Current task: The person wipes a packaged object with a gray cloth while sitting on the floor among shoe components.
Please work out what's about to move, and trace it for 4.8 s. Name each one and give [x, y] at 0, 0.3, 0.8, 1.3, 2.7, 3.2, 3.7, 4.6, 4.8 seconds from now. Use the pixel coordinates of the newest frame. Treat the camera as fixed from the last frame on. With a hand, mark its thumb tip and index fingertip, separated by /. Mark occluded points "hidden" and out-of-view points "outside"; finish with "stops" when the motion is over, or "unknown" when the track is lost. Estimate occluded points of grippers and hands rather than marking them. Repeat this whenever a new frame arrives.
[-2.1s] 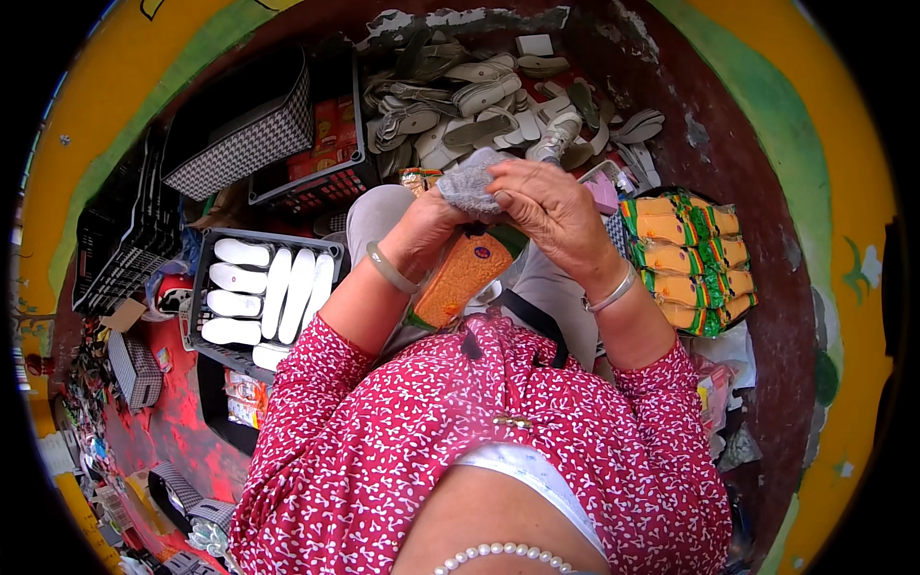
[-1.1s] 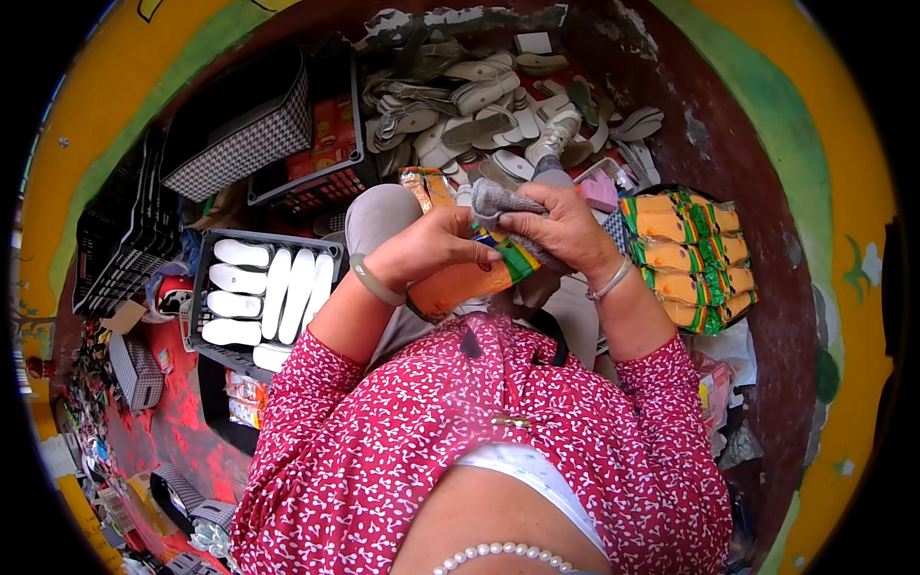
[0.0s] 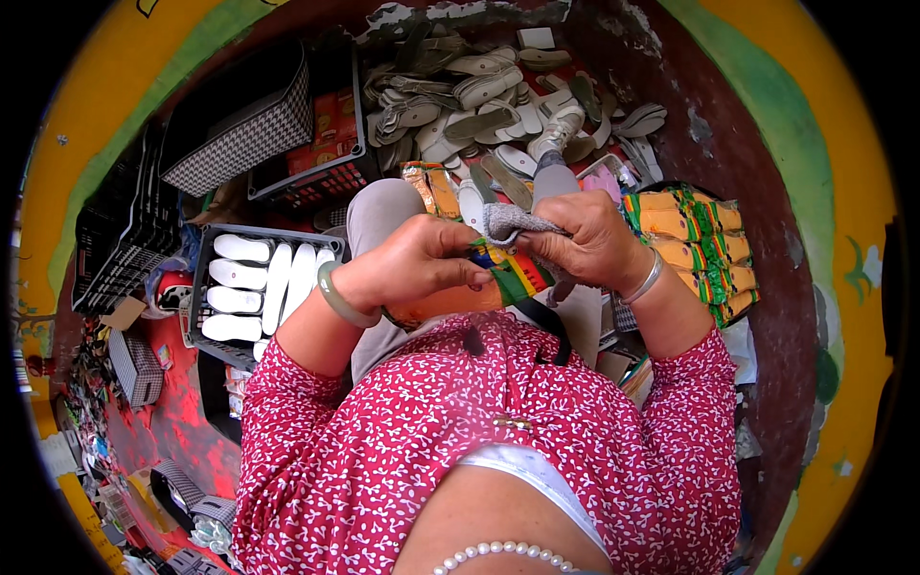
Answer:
gray cloth: [512, 221] [517, 219] [572, 207] [548, 166] [523, 135] [469, 235] [476, 252] [494, 253] [596, 181]
orange insoles in a green-topped plastic packet: [471, 283] [466, 280] [432, 228] [450, 228] [456, 226] [442, 247] [447, 251] [448, 246] [390, 219]
left hand: [482, 281]/[486, 271] [462, 281]/[469, 270] [429, 226]/[443, 184] [451, 230]/[470, 186] [449, 205]/[469, 173] [459, 220]/[478, 179] [464, 238]/[480, 217] [460, 256]/[478, 235] [380, 202]/[395, 178]
right hand: [521, 245]/[536, 236] [538, 220]/[545, 219] [590, 162]/[568, 155] [557, 152]/[547, 121] [570, 113]/[534, 100] [483, 216]/[470, 167] [469, 202]/[489, 200] [499, 196]/[546, 189] [619, 110]/[608, 133]

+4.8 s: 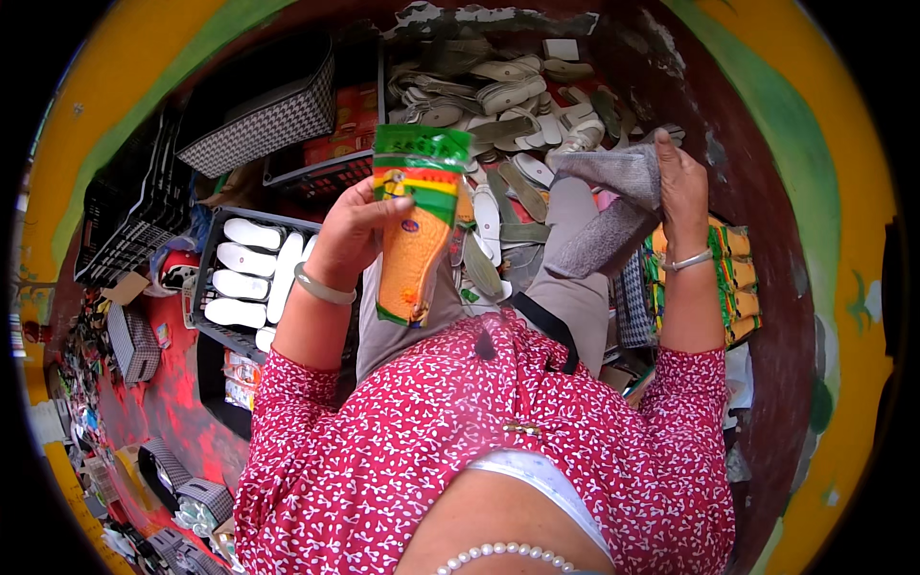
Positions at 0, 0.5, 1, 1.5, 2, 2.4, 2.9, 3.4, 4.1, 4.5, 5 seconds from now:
gray cloth: [618, 201] [511, 197] [499, 201] [492, 217] [506, 248] [519, 242] [504, 244] [546, 233] [519, 273] [527, 260] [533, 267]
orange insoles in a green-topped plastic packet: [417, 220] [467, 205] [478, 222] [468, 216] [456, 203] [459, 206] [464, 210] [426, 182] [461, 183] [467, 161] [465, 172]
left hand: [409, 203]/[425, 180] [461, 189]/[467, 159] [480, 205]/[486, 183] [462, 188]/[467, 170] [444, 167]/[452, 148] [444, 168]/[450, 150] [459, 175]/[468, 158] [403, 152]/[406, 133] [447, 161]/[449, 144] [499, 201]/[507, 193] [491, 202]/[502, 195]
right hand: [648, 135]/[634, 155] [561, 162]/[524, 160] [498, 182]/[485, 175] [488, 208]/[480, 213] [502, 239]/[495, 250] [529, 224]/[511, 226] [493, 224]/[484, 234] [569, 198]/[540, 203] [510, 233]/[506, 218] [541, 209]/[538, 207] [557, 207]/[551, 209]

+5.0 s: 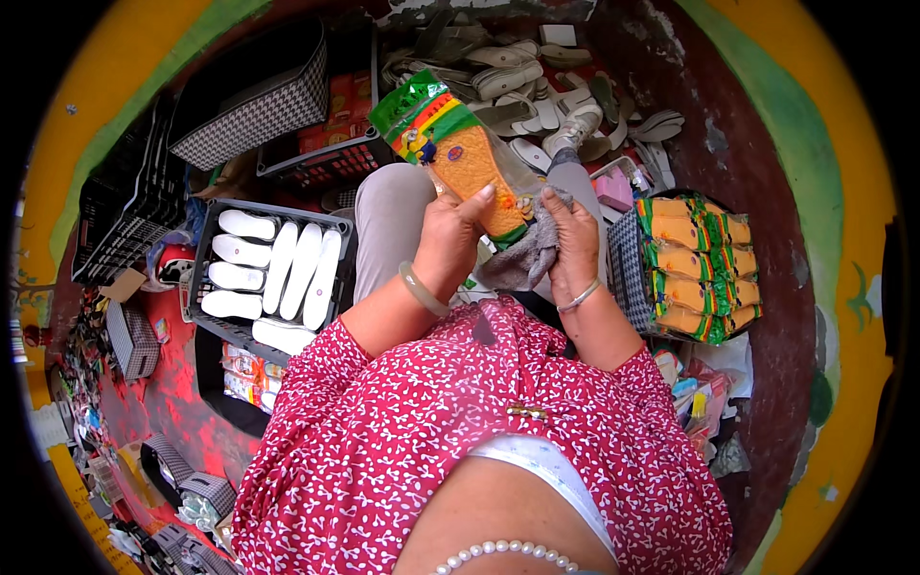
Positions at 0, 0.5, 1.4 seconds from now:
gray cloth: [526, 252] [528, 226] [527, 232]
orange insoles in a green-topped plastic packet: [456, 155] [405, 127] [457, 147]
left hand: [483, 185]/[494, 178] [443, 157]/[451, 141] [487, 188]/[497, 179]
right hand: [550, 190]/[545, 192] [576, 189]/[538, 178] [538, 203]/[540, 189]

